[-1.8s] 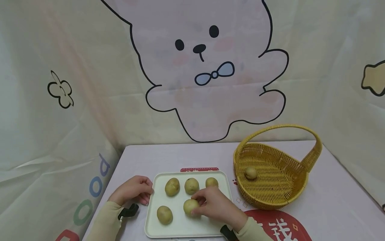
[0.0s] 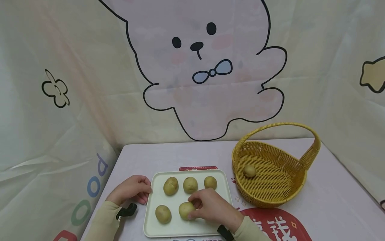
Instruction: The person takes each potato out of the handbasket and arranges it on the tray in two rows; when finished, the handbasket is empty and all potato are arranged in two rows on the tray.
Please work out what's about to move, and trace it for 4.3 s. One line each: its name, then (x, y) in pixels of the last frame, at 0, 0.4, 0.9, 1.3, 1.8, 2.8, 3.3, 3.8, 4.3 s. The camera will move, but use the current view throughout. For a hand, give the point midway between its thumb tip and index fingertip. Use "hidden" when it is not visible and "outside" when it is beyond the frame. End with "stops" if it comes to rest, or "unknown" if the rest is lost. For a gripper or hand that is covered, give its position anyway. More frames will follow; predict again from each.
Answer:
right hand: (190, 213) (191, 212) (192, 211) (202, 203) (237, 187) (255, 167) (252, 170) stops

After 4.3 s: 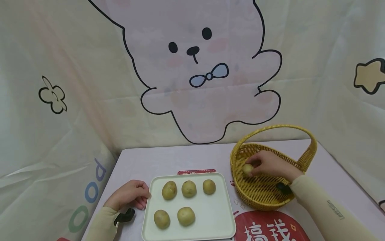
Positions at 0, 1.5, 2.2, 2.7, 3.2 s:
yellow potato: (248, 170) (220, 195) (210, 208) stops
right hand: (250, 171) (222, 198) (212, 209) (210, 211) (210, 212)

